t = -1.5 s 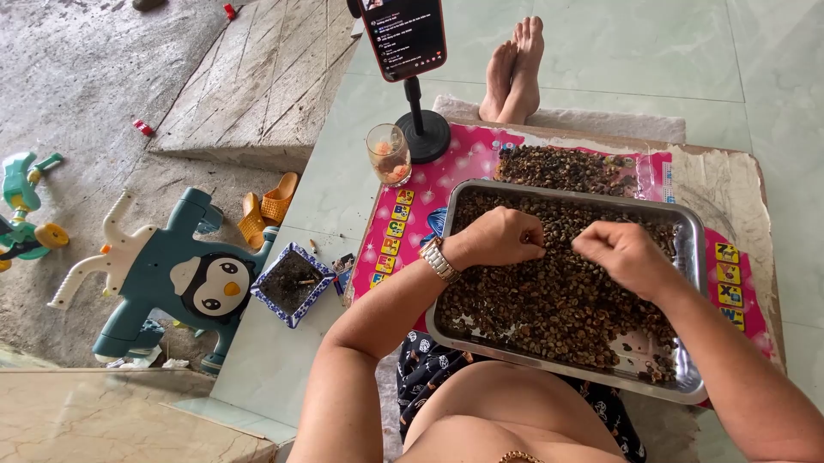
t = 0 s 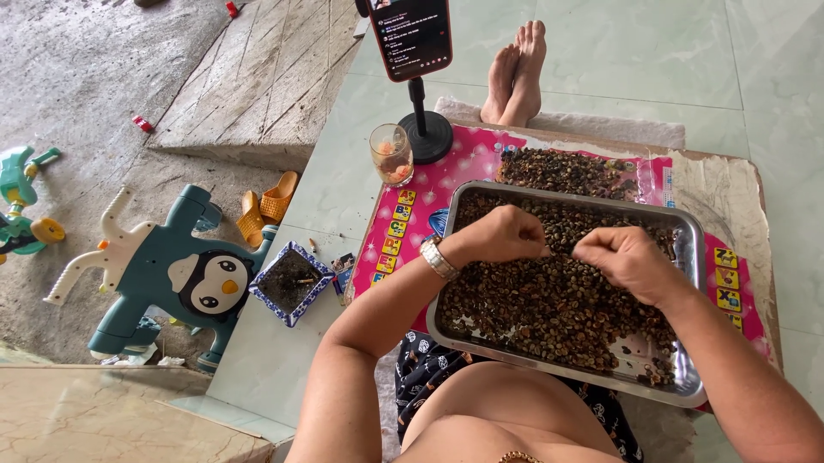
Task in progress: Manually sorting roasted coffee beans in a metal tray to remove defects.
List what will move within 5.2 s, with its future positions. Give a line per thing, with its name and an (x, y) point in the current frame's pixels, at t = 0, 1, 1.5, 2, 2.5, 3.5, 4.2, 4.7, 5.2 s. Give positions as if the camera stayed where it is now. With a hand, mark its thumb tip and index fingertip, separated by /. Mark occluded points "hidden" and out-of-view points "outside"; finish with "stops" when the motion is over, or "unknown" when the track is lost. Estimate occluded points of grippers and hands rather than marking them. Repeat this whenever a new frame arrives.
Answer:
left hand: (542, 254)/(539, 252) (539, 242)/(542, 250) (530, 260)/(529, 257) (538, 233)/(538, 237) (541, 224)/(533, 247) (536, 226)/(538, 231) (536, 138)/(535, 168) (543, 145)/(537, 158) (527, 254)/(532, 241)
right hand: (581, 254)/(573, 258) (581, 243)/(573, 252) (543, 266)/(542, 263) (580, 223)/(577, 228) (548, 253)/(548, 253) (562, 228)/(560, 241) (617, 124)/(609, 170) (601, 245)/(615, 222) outside

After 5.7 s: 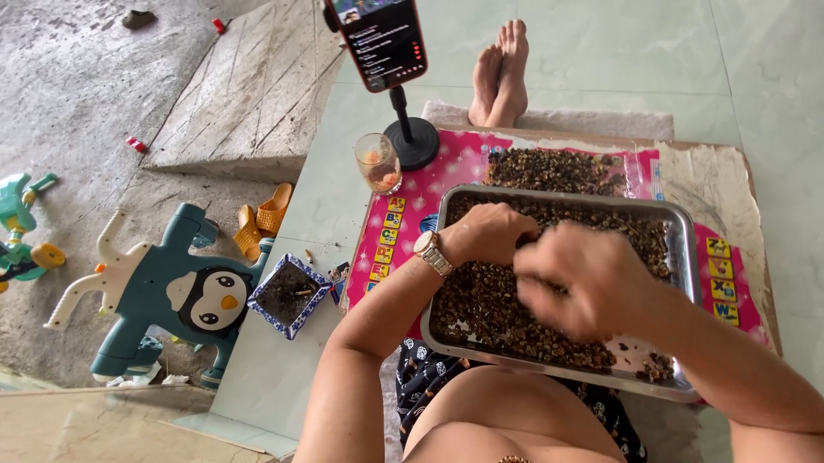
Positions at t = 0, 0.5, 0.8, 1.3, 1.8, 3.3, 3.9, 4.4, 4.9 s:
left hand: (524, 253)/(527, 242) (528, 228)/(528, 231) (517, 192)/(524, 198) (523, 243)/(521, 240) (535, 233)/(530, 234) (521, 253)/(523, 247) (534, 234)/(506, 236) (522, 258)/(511, 252) (523, 237)/(513, 237)
right hand: (525, 287)/(524, 267) (540, 243)/(542, 240) (562, 197)/(558, 205) (542, 247)/(541, 241) (546, 223)/(551, 231) (545, 242)/(546, 236) (543, 234)/(543, 235) (556, 196)/(570, 220) (544, 251)/(544, 239)

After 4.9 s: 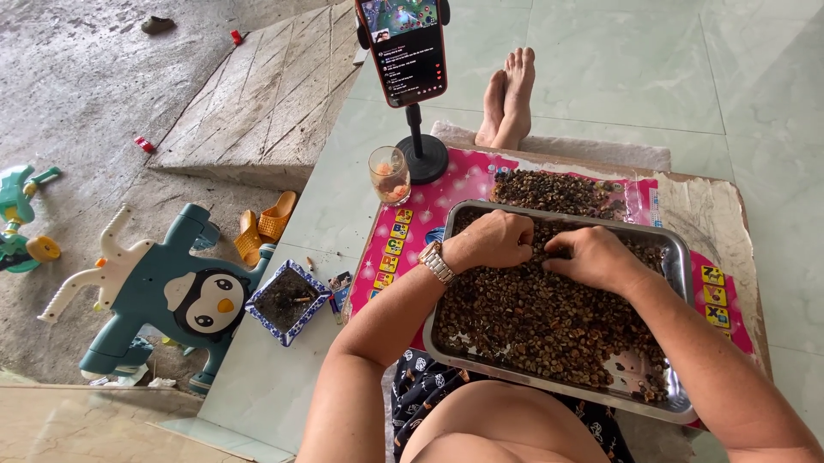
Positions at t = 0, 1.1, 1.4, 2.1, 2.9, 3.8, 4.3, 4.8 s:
left hand: (527, 250)/(517, 248) (538, 250)/(533, 250) (527, 271)/(508, 269) (524, 253)/(518, 251) (527, 277)/(514, 270) (531, 276)/(519, 275) (530, 251)/(515, 252) (533, 260)/(528, 247)
right hand: (545, 265)/(546, 254) (550, 249)/(550, 243) (546, 270)/(542, 266) (541, 269)/(545, 262) (538, 253)/(546, 254) (558, 220)/(565, 246) (542, 276)/(544, 270) (564, 238)/(562, 247)

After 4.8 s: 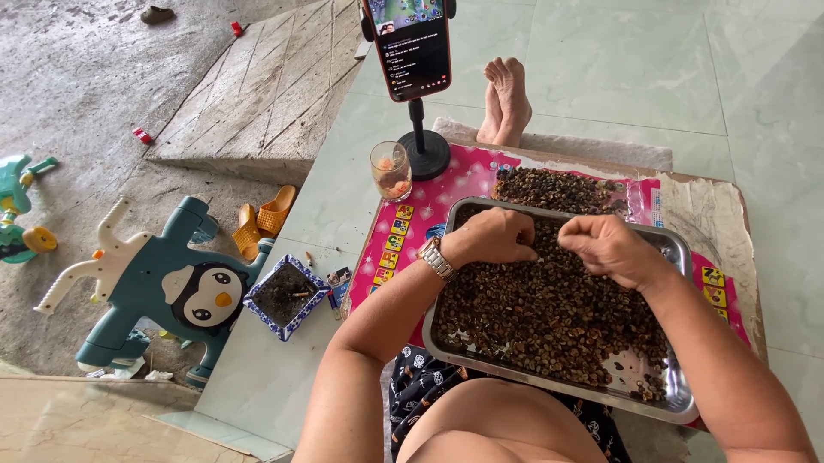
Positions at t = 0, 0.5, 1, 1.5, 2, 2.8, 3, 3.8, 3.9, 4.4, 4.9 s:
left hand: (533, 258)/(528, 245) (531, 263)/(516, 265) (533, 263)/(532, 257) (527, 268)/(511, 272) (525, 288)/(514, 283) (527, 275)/(523, 275) (526, 269)/(523, 271) (533, 265)/(509, 271) (532, 263)/(510, 272) (526, 280)/(524, 261) (524, 226)/(526, 235)
right hand: (564, 236)/(563, 246) (560, 233)/(564, 248) (546, 269)/(545, 262) (545, 261)/(547, 265) (547, 282)/(541, 276) (543, 277)/(543, 280) (543, 274)/(542, 276) (538, 258)/(553, 262) (540, 255)/(551, 264) (540, 279)/(538, 271) (552, 243)/(543, 254)

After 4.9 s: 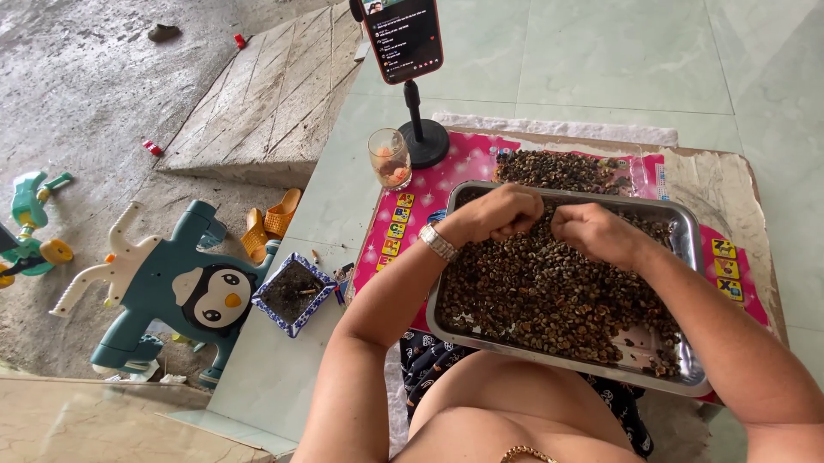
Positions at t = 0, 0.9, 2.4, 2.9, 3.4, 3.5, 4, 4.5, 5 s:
left hand: (531, 207)/(533, 216) (535, 214)/(520, 225) (513, 257)/(507, 251) (544, 209)/(533, 212) (523, 188)/(507, 194) (488, 255)/(481, 236) (540, 257)/(543, 251) (514, 211)/(522, 210) (512, 243)/(511, 236)
right hand: (561, 225)/(552, 237) (551, 231)/(550, 239) (533, 252)/(549, 266) (610, 102)/(594, 142) (608, 235)/(606, 208) (616, 291)/(618, 234) (565, 271)/(549, 248) (587, 217)/(584, 211) (548, 213)/(549, 212)

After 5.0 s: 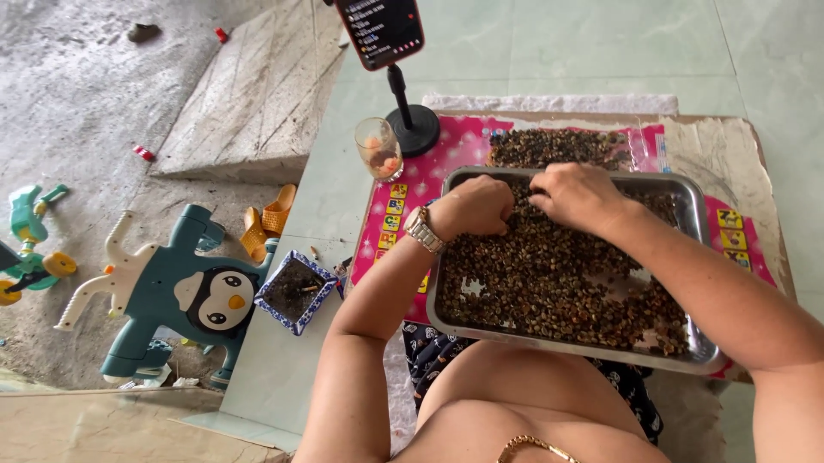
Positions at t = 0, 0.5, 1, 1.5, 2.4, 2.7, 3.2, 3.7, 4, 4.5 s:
left hand: (504, 230)/(502, 224) (504, 223)/(499, 225) (508, 183)/(518, 184) (508, 231)/(505, 219) (511, 216)/(511, 211) (515, 215)/(519, 207) (511, 220)/(504, 223) (510, 230)/(503, 231) (516, 205)/(519, 211) (506, 241)/(494, 239)
right hand: (539, 197)/(540, 196) (525, 209)/(529, 208) (529, 208)/(531, 202) (527, 215)/(530, 213) (547, 217)/(541, 215) (555, 202)/(544, 214) (537, 231)/(538, 232) (552, 201)/(546, 208) (531, 207)/(538, 213) (537, 226)/(544, 231)

